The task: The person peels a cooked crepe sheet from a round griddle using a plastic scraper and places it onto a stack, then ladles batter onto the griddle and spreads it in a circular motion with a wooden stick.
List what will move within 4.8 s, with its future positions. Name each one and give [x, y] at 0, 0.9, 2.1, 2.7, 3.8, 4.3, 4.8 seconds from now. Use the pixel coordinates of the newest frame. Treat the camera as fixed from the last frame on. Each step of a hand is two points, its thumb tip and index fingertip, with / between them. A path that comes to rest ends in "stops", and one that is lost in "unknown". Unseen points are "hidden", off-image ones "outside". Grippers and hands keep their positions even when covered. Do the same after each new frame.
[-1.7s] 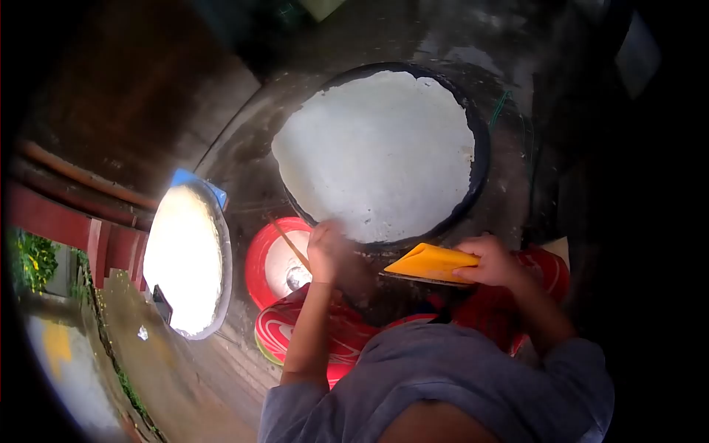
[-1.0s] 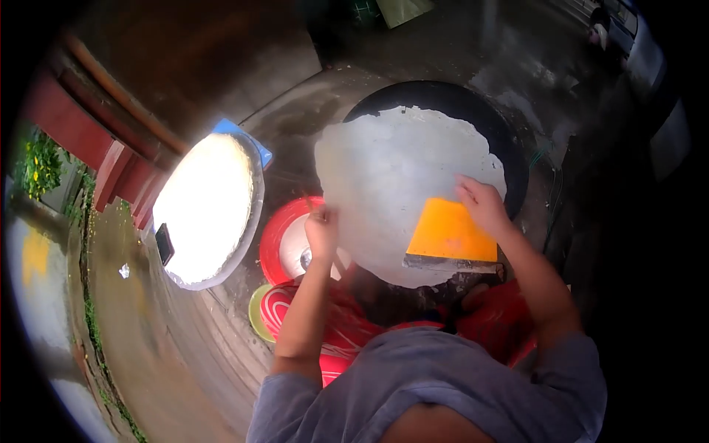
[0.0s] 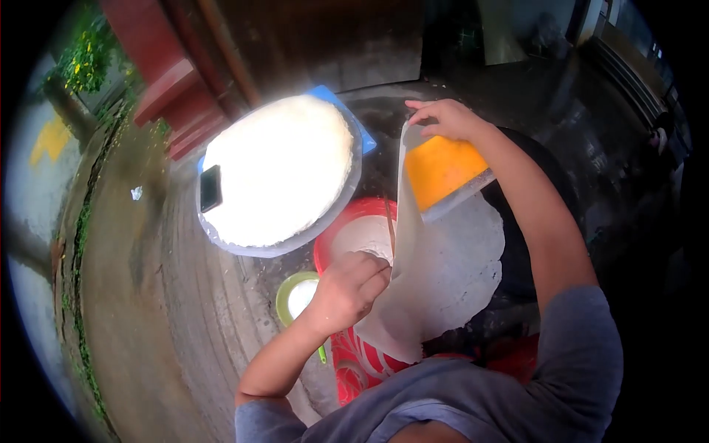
thin white crepe sheet: [438, 260] [423, 198] [280, 174] [268, 164] [268, 159] [266, 153] [273, 176]
orange plastic scraper: [446, 174] [472, 120] [349, 211] [340, 209] [335, 207] [331, 203] [339, 222]
black smartphone: [211, 188] [211, 188] [211, 188] hidden hidden hidden [184, 204]
left hand: [371, 285]/[386, 273] [323, 221]/[326, 213] [216, 245]/[224, 235] [202, 200]/[205, 199] [198, 201]/[199, 201] [217, 201]/[199, 204] [198, 214]/[184, 224]
right hand: [429, 132]/[412, 110] [448, 56]/[451, 56] [342, 170]/[337, 169] [331, 172]/[326, 170] [326, 167]/[325, 168] [326, 165]/[325, 167] [325, 191]/[318, 185]

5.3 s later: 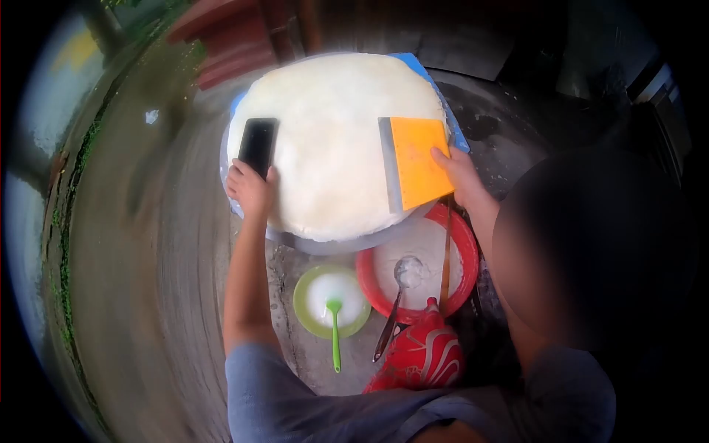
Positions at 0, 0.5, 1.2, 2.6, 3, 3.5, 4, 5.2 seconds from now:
orange plastic scraper: [415, 162] [400, 153] stops
wooden spreading stick: [446, 260] [446, 260] [446, 260] [516, 345] [557, 315] [398, 332] [379, 318] [550, 312]
metal ladle: [399, 296] [399, 296] [399, 296] [399, 296] [399, 296] [399, 296] [399, 296] [402, 276]
green plastic brush: [336, 333] [336, 333] [336, 333] [336, 333] [350, 334] [340, 321] [331, 320] [516, 395]
left hand: [270, 171]/[234, 161] [275, 200]/[246, 185] [360, 354]/[361, 340] [375, 359]/[376, 345] [355, 349]/[351, 336] [341, 340]/[331, 337] [328, 330]/[332, 335] [395, 309]/[389, 304]
right hand: [433, 148]/[431, 154] [460, 243]/[472, 235] [433, 316]/[432, 313] [525, 378]/[534, 363] [531, 382]/[544, 363] [432, 345]/[432, 340] [417, 325]/[413, 318] [554, 373]/[554, 372]

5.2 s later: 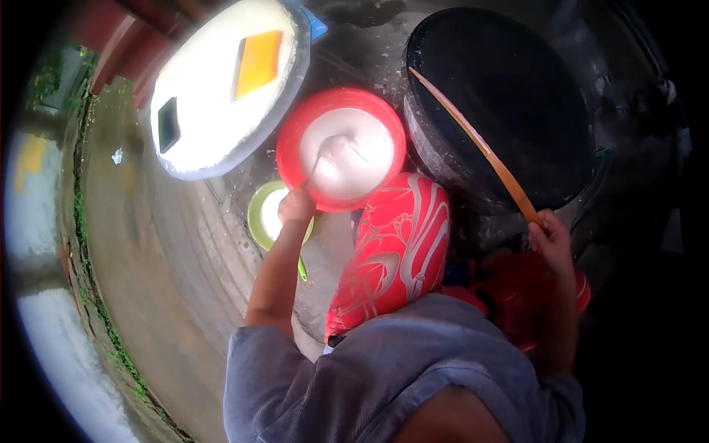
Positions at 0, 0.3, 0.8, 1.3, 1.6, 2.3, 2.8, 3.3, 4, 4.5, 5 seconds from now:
wooden spreading stick: [479, 141] [473, 147] [471, 151] [482, 144] [481, 138] [505, 128] [493, 96] [486, 99] [488, 66] [461, 69] [491, 53]
metal ladle: [318, 164] [318, 176] [318, 168] [354, 175] [326, 170] [367, 52] [423, 65] [421, 65] outside [350, 119] [338, 164]
left hand: [310, 194]/[308, 192] [316, 205]/[315, 209] [305, 199]/[304, 203] [343, 198]/[352, 202] [305, 213]/[320, 216] [358, 102]/[376, 100] [438, 93]/[443, 92] [435, 97]/[434, 87] outside [347, 151]/[369, 137] [335, 183]/[351, 175]
right hand: [531, 225]/[532, 224] [526, 224]/[526, 221] [523, 227]/[523, 222] [527, 223]/[527, 222] [530, 227]/[528, 224] [529, 221]/[531, 203] [526, 160]/[529, 134] [517, 160]/[516, 137] [524, 120]/[519, 92] [505, 127]/[499, 103] [514, 103]/[515, 84]

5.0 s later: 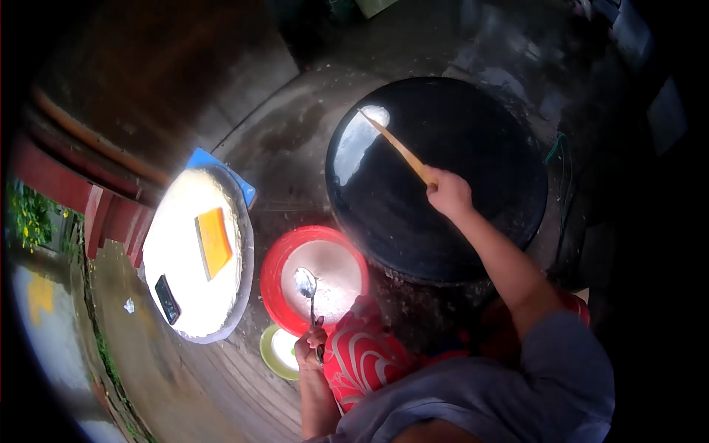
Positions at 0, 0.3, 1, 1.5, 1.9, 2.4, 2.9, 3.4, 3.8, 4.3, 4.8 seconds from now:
wooden spreading stick: [397, 145] [402, 136] [422, 128] [426, 113] [457, 118] [463, 136] [467, 121] [519, 126] [516, 132] [492, 135] [468, 134]
metal ladle: [311, 303] [312, 303] [311, 301] [314, 300] [312, 302] [311, 302] [309, 300] [294, 296] [306, 296] stops
left hand: [310, 327]/[319, 317] [311, 325]/[320, 316] [311, 323]/[319, 315] [313, 322]/[322, 314] [310, 324]/[319, 317] [308, 322]/[318, 316] [306, 321]/[316, 315] [288, 316]/[291, 311] [300, 311]/[305, 307] stops
right hand: [434, 187]/[428, 167] [433, 176]/[427, 158] [442, 172]/[444, 151] [448, 155]/[447, 135] [478, 170]/[481, 146] [468, 192]/[478, 164] [477, 162]/[480, 139] [532, 174]/[532, 162] [530, 167]/[525, 155] [523, 170]/[518, 162] [491, 161]/[485, 154]

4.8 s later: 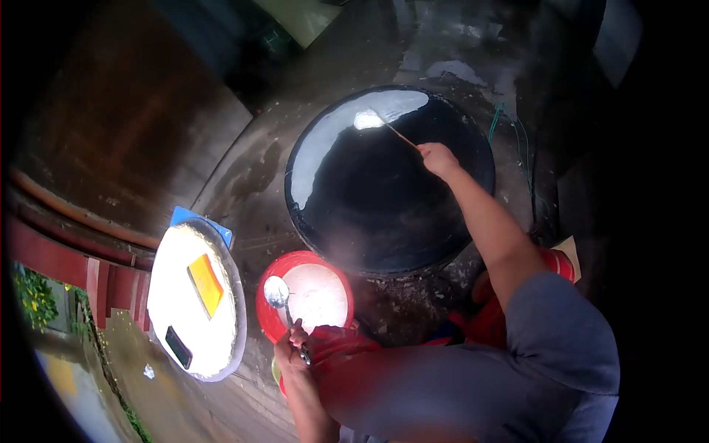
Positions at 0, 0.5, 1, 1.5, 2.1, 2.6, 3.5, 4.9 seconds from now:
wooden spreading stick: [399, 133] [376, 154] [380, 157] [362, 187] [351, 214] [371, 254] [313, 260] [354, 290]
metal ladle: [287, 312] [286, 314] [284, 317] [285, 318] [285, 321] [284, 328] [279, 333] [287, 343]
left hand: [288, 327]/[295, 321] [289, 326]/[294, 323] [287, 330]/[291, 328] [288, 332]/[295, 327] [288, 335]/[296, 330] [289, 341]/[295, 338] [286, 347]/[293, 341] [291, 350]/[295, 351]
right hand: [426, 150]/[421, 146] [410, 171]/[403, 166] [413, 175]/[407, 170] [404, 193]/[396, 191] [396, 219]/[388, 214] [420, 282]/[413, 267] [326, 287]/[322, 261] [373, 330]/[368, 299]

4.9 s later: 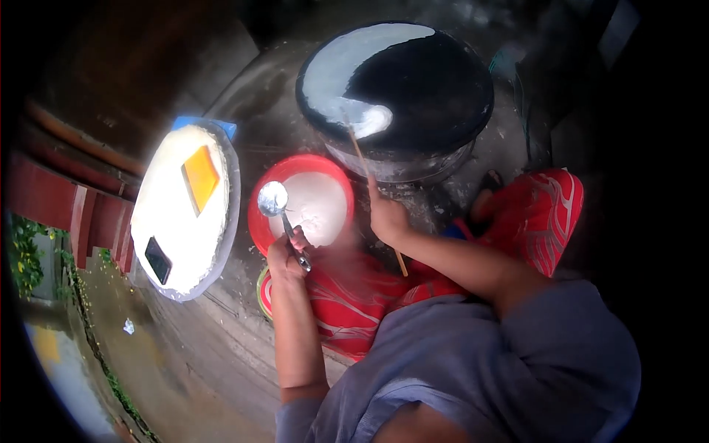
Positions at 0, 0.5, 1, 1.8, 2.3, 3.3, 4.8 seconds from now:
wooden spreading stick: [363, 164] [403, 148] [440, 125] [477, 104] [477, 88] [472, 71] [458, 50]
metal ladle: [285, 221] [290, 219] [288, 216] [298, 202] [299, 196] [295, 186] [301, 163]
left hand: [288, 232]/[294, 230] [291, 229]/[296, 226] [290, 225]/[295, 224] [297, 209]/[300, 206] [298, 202]/[299, 198] [293, 195]/[298, 191] [300, 178]/[309, 173]
right hand: [380, 212]/[377, 174] [417, 194]/[417, 162] [460, 187]/[457, 155] [504, 148]/[499, 127] [501, 124]/[496, 105] [514, 92]/[502, 79] [478, 70]/[471, 63]

